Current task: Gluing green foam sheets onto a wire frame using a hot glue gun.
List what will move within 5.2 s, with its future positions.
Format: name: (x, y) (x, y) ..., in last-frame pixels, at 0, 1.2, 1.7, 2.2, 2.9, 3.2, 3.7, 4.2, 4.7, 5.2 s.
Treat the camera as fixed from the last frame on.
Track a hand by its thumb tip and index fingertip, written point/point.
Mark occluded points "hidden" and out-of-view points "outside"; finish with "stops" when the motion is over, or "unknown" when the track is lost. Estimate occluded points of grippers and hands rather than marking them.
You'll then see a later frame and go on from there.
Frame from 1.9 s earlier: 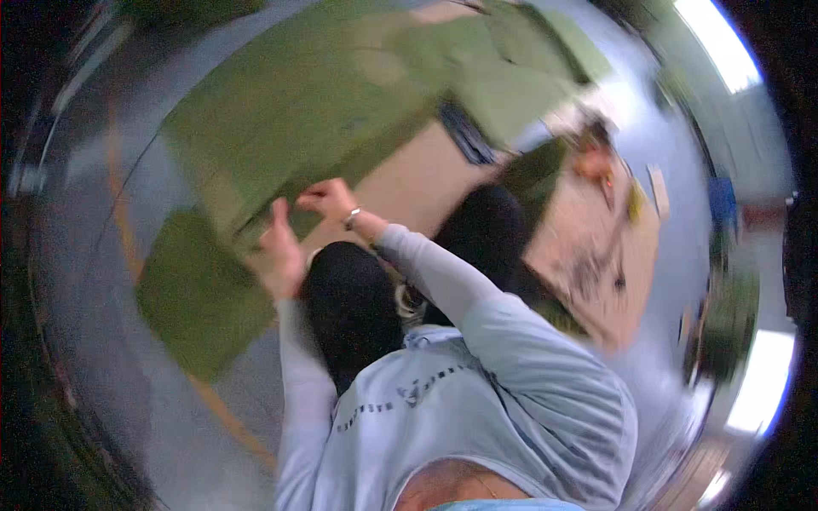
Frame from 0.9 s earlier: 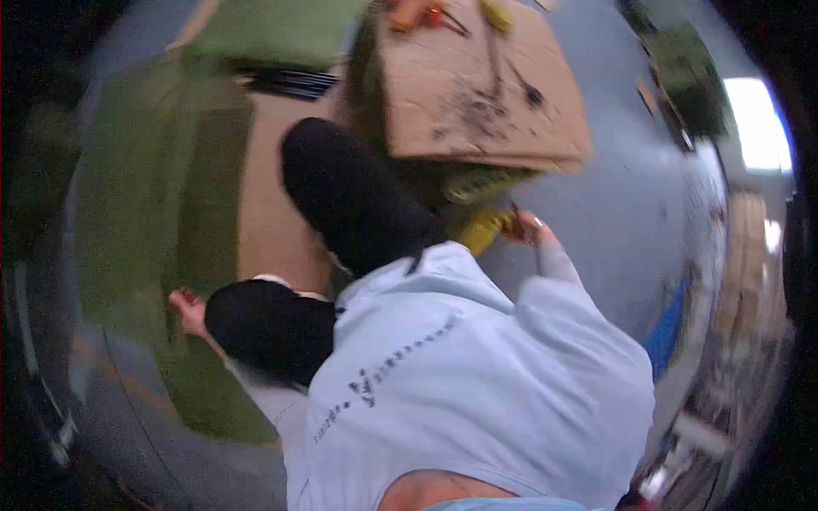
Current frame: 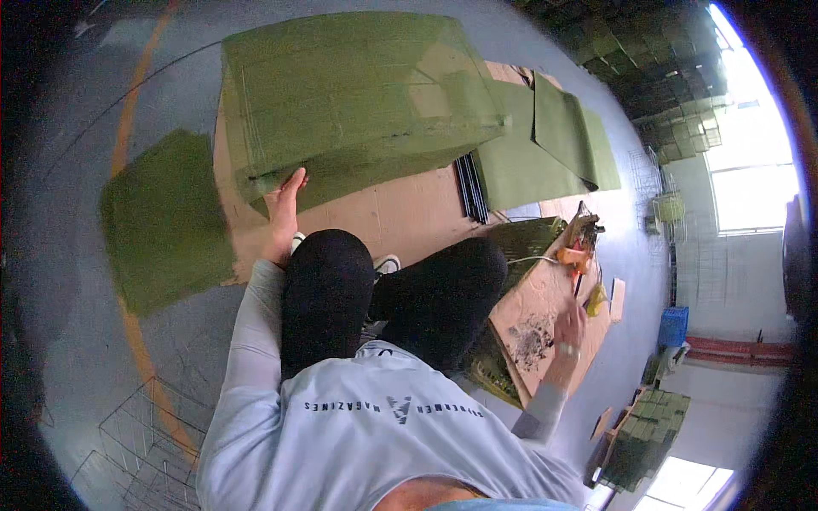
left hand: (301, 173)/(298, 170) (304, 176)/(303, 176) (322, 178)/(325, 179) (361, 157)/(363, 167) (350, 167)/(353, 165) (347, 170)/(349, 155) (333, 169)/(334, 162) (338, 174)/(336, 160) (326, 169)/(329, 171) (323, 170)/(326, 169)
right hand: (571, 305)/(565, 303) (374, 122)/(388, 91) (366, 164)/(390, 100) (369, 176)/(388, 101) (350, 180)/(377, 114) (351, 175)/(378, 113) (334, 182)/(362, 116) (336, 179)/(361, 115) (325, 191)/(340, 127) (325, 192)/(332, 132)

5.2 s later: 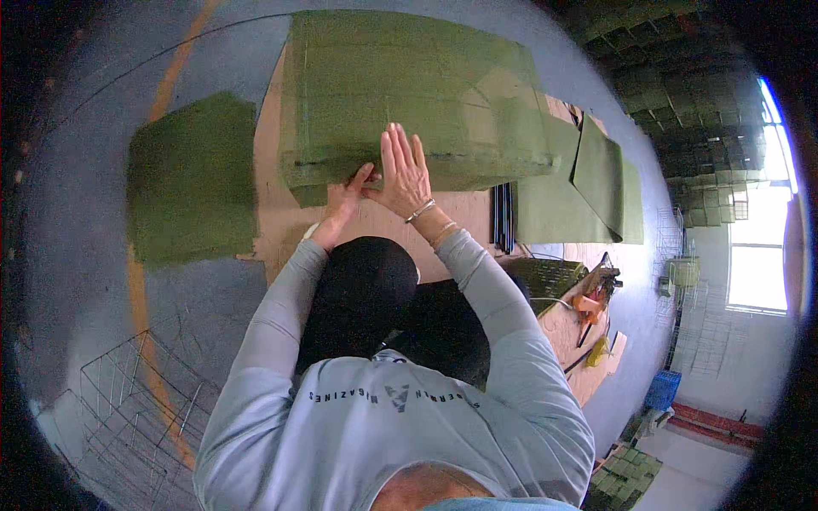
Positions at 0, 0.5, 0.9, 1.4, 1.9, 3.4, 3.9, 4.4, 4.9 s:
green mesh-covered wire frame box: (415, 107) (413, 108) (414, 106) (398, 103) (395, 98) (409, 104) (418, 107) (420, 112) (413, 109)
left hand: (368, 169)/(370, 168) (349, 184)/(352, 167) (359, 167)/(354, 164) (367, 163)/(361, 160) (358, 168)/(365, 178) (321, 170)/(322, 190) (320, 167)/(325, 184) (338, 149)/(330, 110) (334, 170)/(332, 119)
right hand: (364, 191)/(385, 134) (362, 179)/(384, 132) (362, 180)/(383, 130) (370, 160)/(380, 129) (368, 166)/(380, 131) (343, 170)/(343, 137) (325, 170)/(322, 133) (322, 182)/(321, 141) (363, 165)/(387, 123)

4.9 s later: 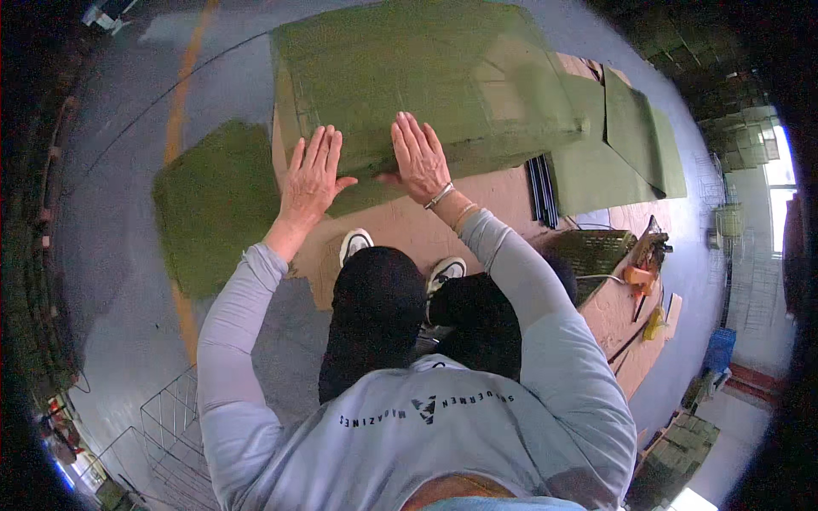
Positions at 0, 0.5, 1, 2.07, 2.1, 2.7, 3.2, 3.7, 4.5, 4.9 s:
green mesh-covered wire frame box: (419, 102) (425, 92) (399, 91) (416, 83) stops
left hand: (352, 182)/(336, 133) (350, 178)/(333, 136) (361, 155)/(348, 122) (396, 156)/(376, 112) (395, 156)/(376, 113) (403, 159)/(379, 108) (407, 154)/(388, 110) (406, 154)/(397, 115) (415, 154)/(397, 110) (427, 147)/(410, 106)
right hand: (381, 171)/(395, 124) (332, 185)/(335, 124) (362, 163)/(357, 119) (399, 145)/(389, 115) (401, 144)/(392, 115) (399, 143)/(393, 113) (418, 141)/(408, 114) (420, 141)/(413, 111) (445, 132)/(439, 107) (444, 130)/(442, 106)

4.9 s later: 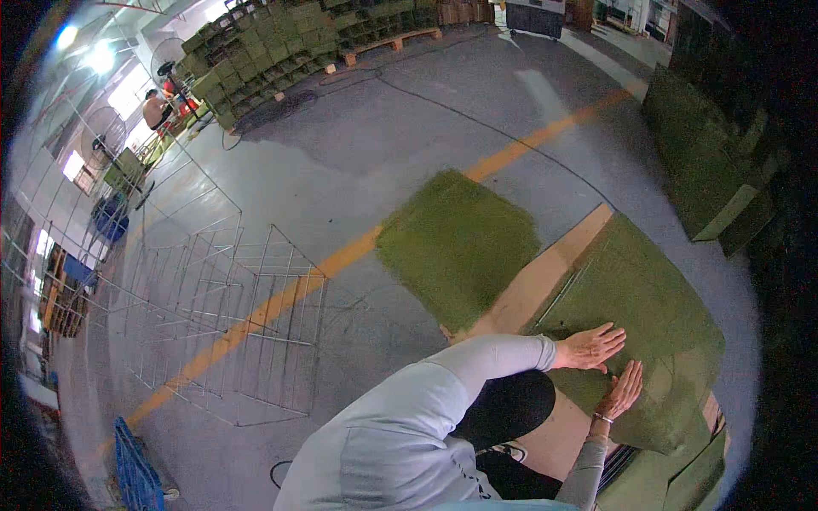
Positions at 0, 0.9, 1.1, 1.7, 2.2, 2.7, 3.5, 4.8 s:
green mesh-covered wire frame box: (639, 335) (634, 338) (633, 347) (628, 357) (626, 355) (630, 354) (635, 352) (628, 356)
left hand: (603, 374)/(623, 342) (596, 365)/(617, 340) (594, 369)/(615, 340) (574, 340)/(596, 314) (575, 341)/(597, 316) (574, 340)/(594, 315) (602, 361)/(624, 335) (588, 357)/(611, 337)
right hand: (617, 375)/(633, 361) (605, 362)/(622, 350) (604, 362)/(623, 350) (597, 355)/(624, 348) (619, 383)/(644, 371) (619, 387)/(638, 371) (612, 360)/(637, 349) (639, 395)/(665, 393)

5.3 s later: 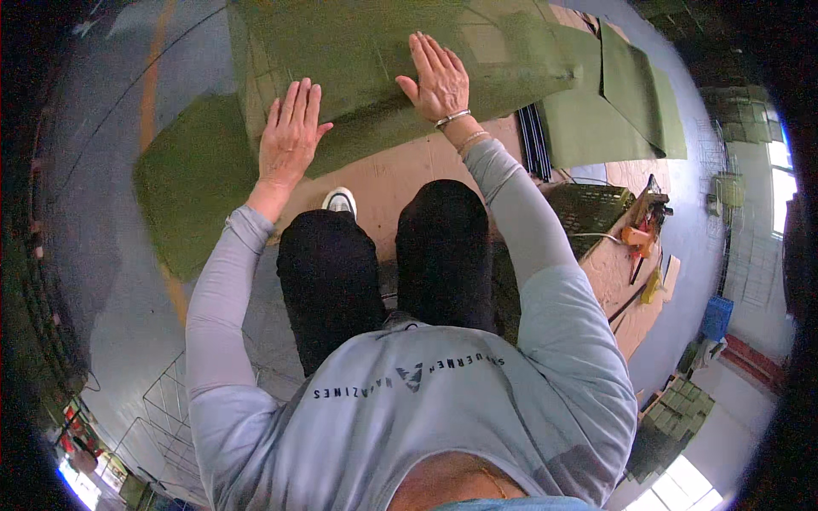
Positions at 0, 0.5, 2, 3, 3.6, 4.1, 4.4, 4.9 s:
green mesh-covered wire frame box: (396, 66) (382, 40) (223, 97) (433, 42) (459, 26) (446, 35) (444, 32) (397, 15)
left hand: (330, 125)/(314, 87) (368, 116)/(354, 74) (345, 117)/(312, 91) (300, 117)/(280, 91) (294, 124)/(279, 97) (257, 105)/(236, 108) (250, 100)/(252, 114) outside
right hand: (395, 78)/(415, 37) (408, 77)/(423, 42) (434, 74)/(443, 45) (437, 71)/(466, 41) (557, 58)/(571, 54) (555, 56)/(547, 63) (556, 53)/(548, 64) (552, 52)/(545, 55)

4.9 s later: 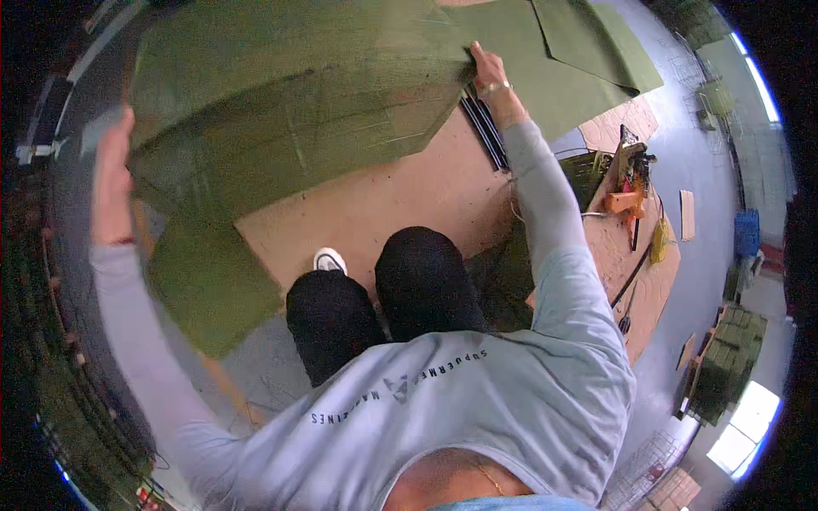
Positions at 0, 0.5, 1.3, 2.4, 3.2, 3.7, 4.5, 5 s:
green mesh-covered wire frame box: (294, 96) (286, 109) (314, 69) (284, 202) (296, 102) (294, 138) (306, 94) (319, 91)
left hand: (129, 107)/(130, 113) (162, 32)/(162, 48) (452, 123)/(424, 141) (567, 411)/(592, 388) (166, 111)/(173, 125) (169, 162)/(176, 189) (401, 280)/(400, 266) (383, 301)/(384, 289)
right hand: (468, 46)/(465, 51) (415, 161)/(410, 171) (395, 191)/(389, 192) (462, 176)/(455, 180) (474, 56)/(458, 38) (476, 77)/(478, 47) outside outside

